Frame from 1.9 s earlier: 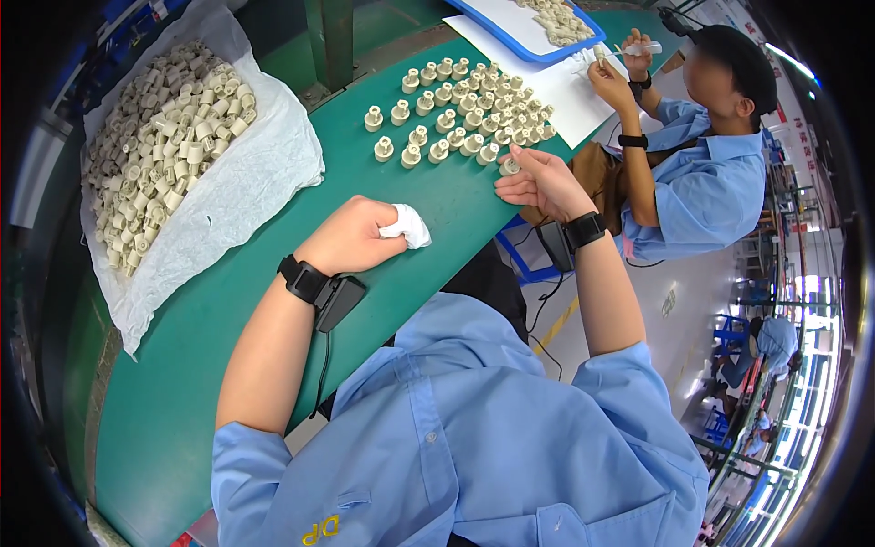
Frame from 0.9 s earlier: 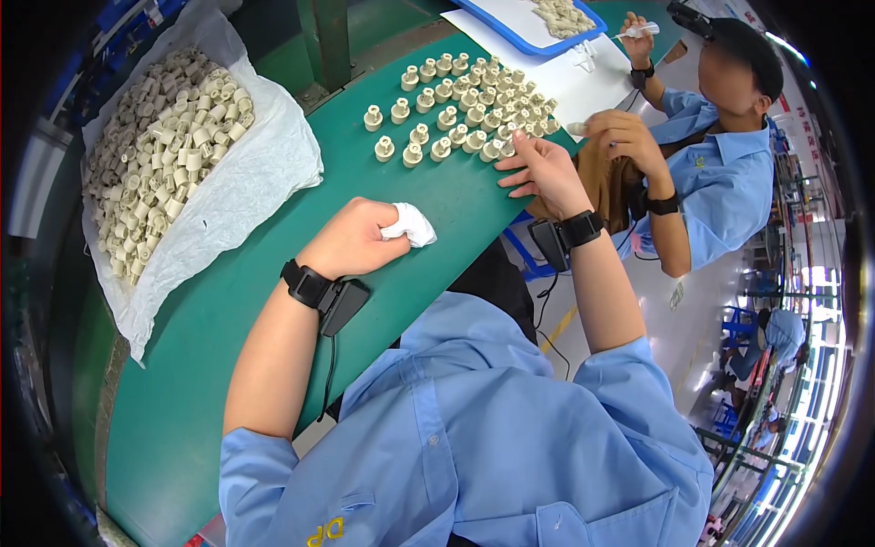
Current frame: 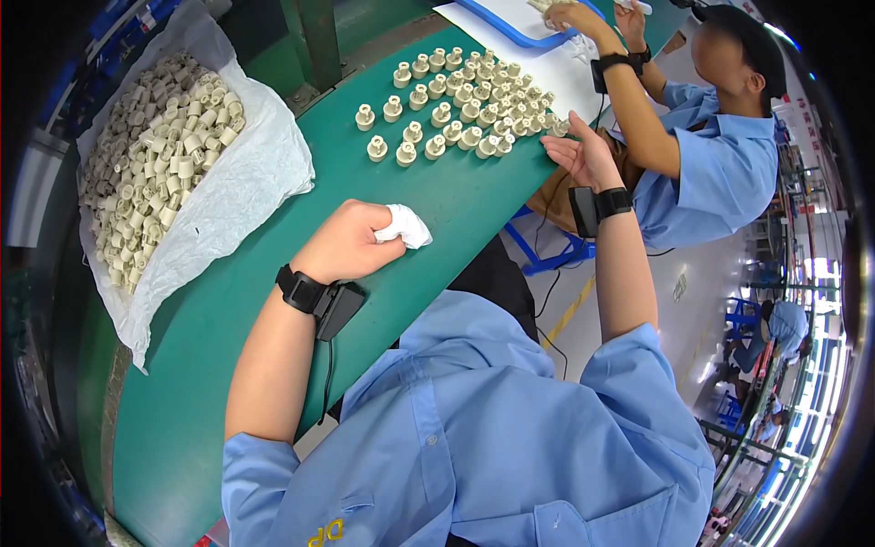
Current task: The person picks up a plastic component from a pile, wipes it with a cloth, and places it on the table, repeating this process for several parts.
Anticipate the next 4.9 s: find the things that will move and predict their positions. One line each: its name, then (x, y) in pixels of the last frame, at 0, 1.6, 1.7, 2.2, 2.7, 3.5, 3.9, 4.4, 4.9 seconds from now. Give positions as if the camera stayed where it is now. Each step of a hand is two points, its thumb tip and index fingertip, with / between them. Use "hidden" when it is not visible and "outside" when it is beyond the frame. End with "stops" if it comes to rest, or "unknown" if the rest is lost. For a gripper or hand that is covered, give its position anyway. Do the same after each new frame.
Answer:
cream plastic component: (558, 129) (525, 152) (525, 152) (525, 152) (492, 154) (383, 97) stops
left hand: (399, 242)/(408, 234) (397, 240)/(394, 236) (397, 240)/(396, 236) (399, 242)/(415, 236) (402, 240)/(393, 240) (408, 240)/(412, 236) (409, 245)/(404, 243) (405, 236)/(417, 229) (419, 230)/(414, 228)
right hand: (573, 113)/(561, 125) (530, 134)/(526, 147) (530, 134)/(525, 146) (532, 136)/(527, 152) (503, 146)/(496, 140) (378, 84)/(380, 76) (375, 145)/(370, 144) (429, 195)/(442, 212) (580, 132)/(572, 142)

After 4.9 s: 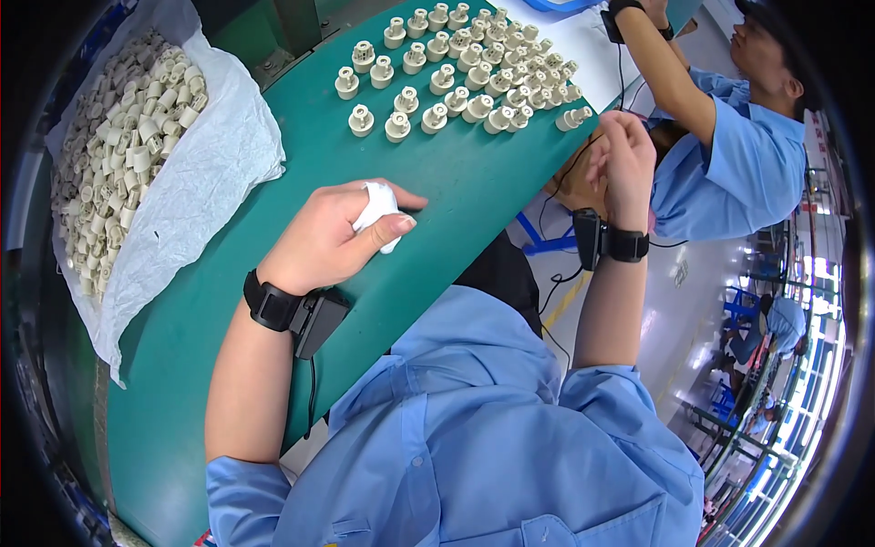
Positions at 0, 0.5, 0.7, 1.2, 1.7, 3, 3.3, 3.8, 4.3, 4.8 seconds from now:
white wiping cloth: (379, 213) (375, 212) (381, 220) (386, 208) (391, 208) (407, 211) (407, 216) stops
cream plastic component: (573, 119) (572, 122) (567, 132) (499, 156) (462, 178) (461, 176) (454, 172) (427, 147) stops
left hand: (415, 224)/(409, 219) (412, 236)/(371, 245) (413, 255)/(380, 241) (408, 237)/(406, 216) (410, 234)/(414, 216) (420, 243)/(404, 229) (416, 249)/(399, 235) (414, 250)/(403, 234) (417, 249)/(414, 228) (414, 250)/(412, 230)
right hand: (610, 111)/(599, 122) (588, 96)/(561, 113) (587, 104)/(554, 121) (516, 117)/(483, 144) (461, 143)/(450, 171) (458, 152)/(452, 169) (456, 151)/(447, 165) (428, 131)/(421, 141) (447, 123)/(432, 129) (457, 119)/(434, 110)

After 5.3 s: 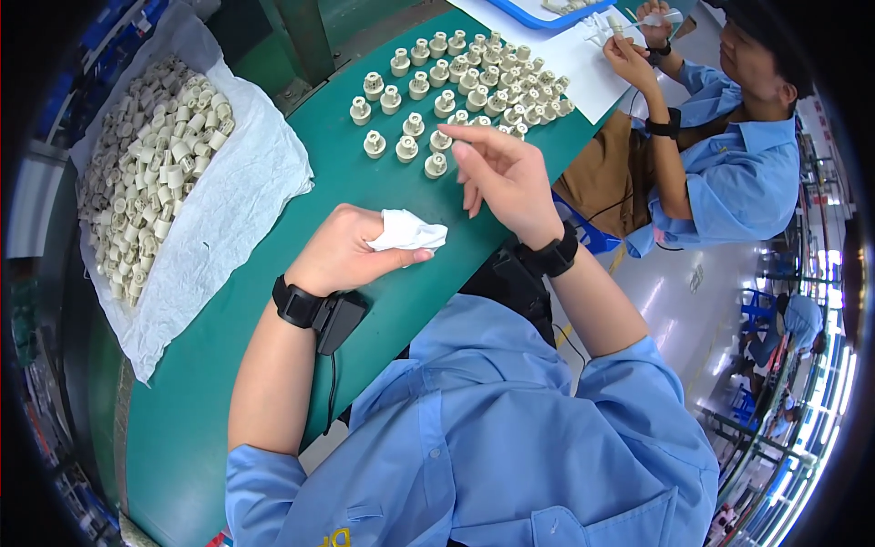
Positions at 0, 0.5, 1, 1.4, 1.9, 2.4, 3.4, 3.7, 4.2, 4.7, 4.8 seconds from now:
cream plastic component: hidden hidden (559, 140) (559, 140) (558, 141) (557, 143) (554, 143) (534, 136) stops
right hand: (460, 148)/(439, 133) (476, 217)/(467, 180) (514, 212)/(512, 189) (583, 160)/(585, 139) (572, 122)/(557, 137) (569, 118)/(556, 138) (561, 120)/(557, 137) (537, 116)/(539, 137) (538, 116)/(537, 134) (554, 125)/(540, 138) (565, 134)/(549, 144)

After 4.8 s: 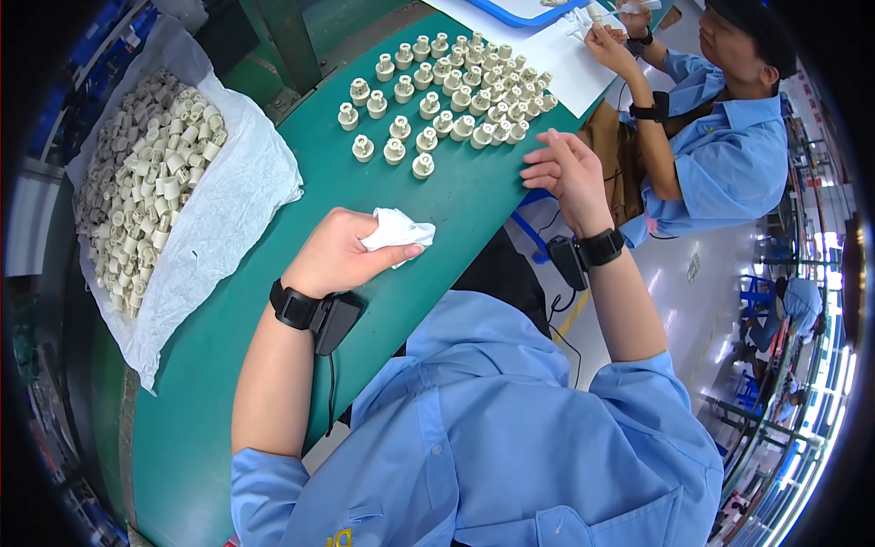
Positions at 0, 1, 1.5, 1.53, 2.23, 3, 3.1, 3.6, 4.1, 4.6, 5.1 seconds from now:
white wiping cloth: (399, 232) (398, 226) (368, 220) (365, 218) (328, 226) (362, 219) (373, 224) (399, 263) (393, 266) (378, 234) (359, 227)
left hand: (407, 255)/(407, 240) (408, 240)/(409, 233) (358, 200)/(383, 211) (355, 197)/(383, 209) (314, 182)/(345, 217) (378, 239)/(379, 247) (387, 247)/(385, 251) (412, 290)/(416, 274) (416, 297)/(417, 279) (413, 239)/(403, 214) (387, 228)/(386, 212)
right hand: (548, 131)/(534, 142) (446, 219)/(436, 208) (400, 266)/(392, 257) (396, 268)/(388, 260) (366, 304)/(359, 295) (512, 191)/(501, 179) (533, 179)/(522, 167) (401, 246)/(396, 239) (373, 232)/(376, 231) (393, 239)/(382, 233) (453, 231)/(454, 231)

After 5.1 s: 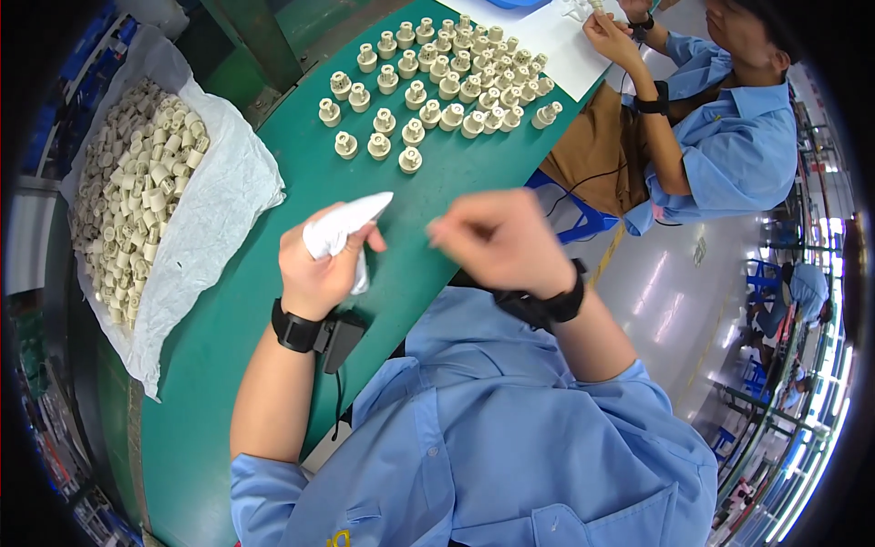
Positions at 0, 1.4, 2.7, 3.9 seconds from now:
white wiping cloth: (344, 228) (392, 234) stops
cream plastic component: (547, 115) (543, 116) (561, 93) (546, 110)
left hand: (375, 228)/(372, 210) (407, 249)/(413, 235) stops
right hand: (445, 228)/(446, 227) (546, 92)/(544, 115) (575, 70)/(564, 93) (544, 89)/(541, 106)

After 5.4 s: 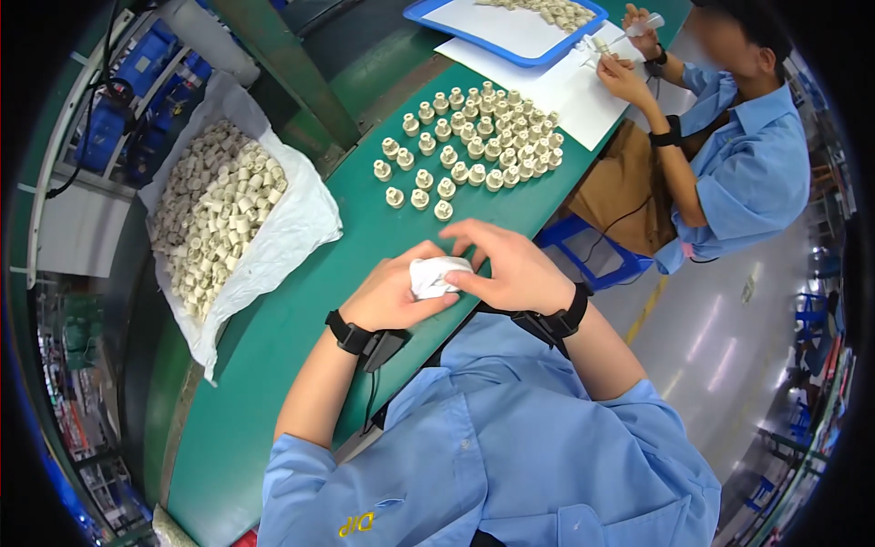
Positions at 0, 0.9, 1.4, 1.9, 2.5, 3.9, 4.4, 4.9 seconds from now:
white wiping cloth: (436, 275) (412, 316) stops
handful of cream plastic components: hidden (424, 187) (432, 194) (432, 194) (431, 196) (413, 203) (402, 187) (316, 173)
left hand: (452, 293)/(452, 273) (429, 226)/(440, 160) (442, 217)/(445, 172) (438, 211)/(442, 172) (439, 201)/(443, 183) (418, 211)/(420, 185) (410, 200)/(403, 177) (337, 178)/(320, 159)
right hand: (457, 261)/(459, 240) (418, 319)/(427, 311) (418, 320)/(426, 311) (415, 321)/(423, 312) (415, 320)/(419, 314) (413, 321)/(416, 313) (413, 320)/(421, 312) (416, 312)/(429, 306)

